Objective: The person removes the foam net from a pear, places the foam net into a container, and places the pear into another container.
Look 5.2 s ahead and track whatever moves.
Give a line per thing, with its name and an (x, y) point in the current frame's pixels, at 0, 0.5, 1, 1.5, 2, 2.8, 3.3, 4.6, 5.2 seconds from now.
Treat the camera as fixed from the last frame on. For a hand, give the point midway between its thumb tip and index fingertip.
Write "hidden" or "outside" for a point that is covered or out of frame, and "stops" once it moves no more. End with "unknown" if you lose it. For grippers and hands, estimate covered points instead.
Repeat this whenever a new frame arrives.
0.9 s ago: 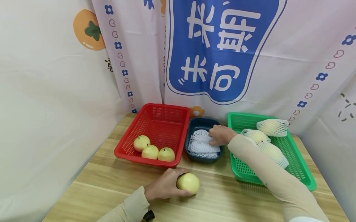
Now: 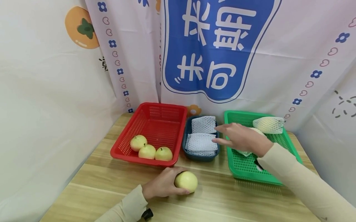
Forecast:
yellow pear: (186, 182) (186, 182) (186, 182) (187, 187) (175, 153) (168, 133) (170, 139) hidden (168, 140)
left hand: (185, 180) (185, 180) (185, 180) (186, 186) (174, 155) (166, 135) (168, 141) (179, 147) (178, 160)
right hand: (209, 136) (216, 153) (215, 160) stops

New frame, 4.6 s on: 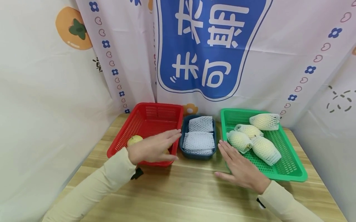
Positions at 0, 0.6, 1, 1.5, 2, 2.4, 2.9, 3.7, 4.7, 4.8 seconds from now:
yellow pear: (265, 149) (265, 149) (265, 149) (265, 149) (264, 148) (263, 147) (262, 140) (219, 150) (200, 180) (200, 180)
white foam net: (267, 151) (267, 151) (267, 151) (267, 151) (266, 152) (264, 150) (262, 142) (216, 150) (198, 180) (198, 180)
left hand: (175, 146) (175, 160) (175, 159) unknown
right hand: (212, 158) (212, 158) (214, 156) (246, 135) (254, 145) (253, 148) (255, 145) (212, 149) (193, 180) (193, 179)

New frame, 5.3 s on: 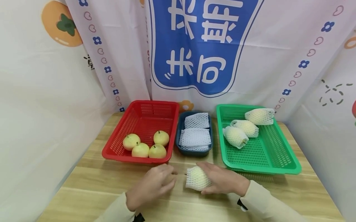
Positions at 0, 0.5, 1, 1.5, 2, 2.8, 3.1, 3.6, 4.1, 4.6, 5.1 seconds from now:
yellow pear: (199, 178) (199, 177) (198, 178) (191, 176) (191, 178) (184, 177) stops
white foam net: (197, 178) (198, 177) (198, 179) (196, 178) (196, 179) (209, 158) (205, 138) (193, 118) (189, 115) (189, 124) (191, 128)
left hand: (172, 176) (185, 176) (190, 176) (186, 177) (188, 178) (182, 177) stops

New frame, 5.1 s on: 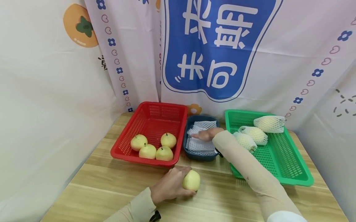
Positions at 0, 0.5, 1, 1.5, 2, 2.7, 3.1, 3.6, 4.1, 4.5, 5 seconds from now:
yellow pear: (191, 181) (191, 180) (191, 180) (190, 179) (191, 182) (174, 151) (159, 130) (156, 134) stops
left hand: (189, 180) (189, 180) (189, 180) (189, 180) (190, 182) (172, 154) (156, 133) (154, 136) (153, 138) (152, 137) (168, 132)
right hand: (191, 134) (197, 125) (210, 146) (216, 157) (216, 158) unknown

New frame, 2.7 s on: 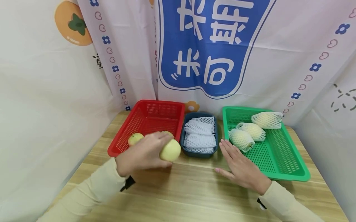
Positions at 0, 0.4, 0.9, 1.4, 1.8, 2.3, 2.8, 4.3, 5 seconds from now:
yellow pear: (170, 150) (156, 129) (153, 132) stops
left hand: (169, 152) (153, 132) (151, 134) (150, 137) (149, 136) (164, 130) (178, 152) (178, 155) unknown

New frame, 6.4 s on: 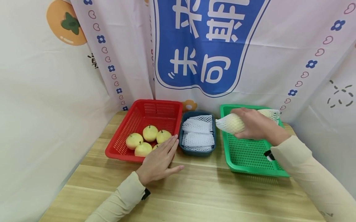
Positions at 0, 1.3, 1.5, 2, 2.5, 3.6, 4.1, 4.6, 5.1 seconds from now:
pear in white foam net: (232, 124) (193, 174) (192, 176) (193, 177) (197, 176) (200, 175) stops
left hand: (177, 154) (176, 153) (176, 153) (177, 152) (191, 173) (193, 173) (193, 175) (194, 175) (197, 173)
right hand: (227, 124) (188, 175) (188, 176) (188, 177) (188, 175) (202, 173) (199, 174) (197, 176) (194, 171)

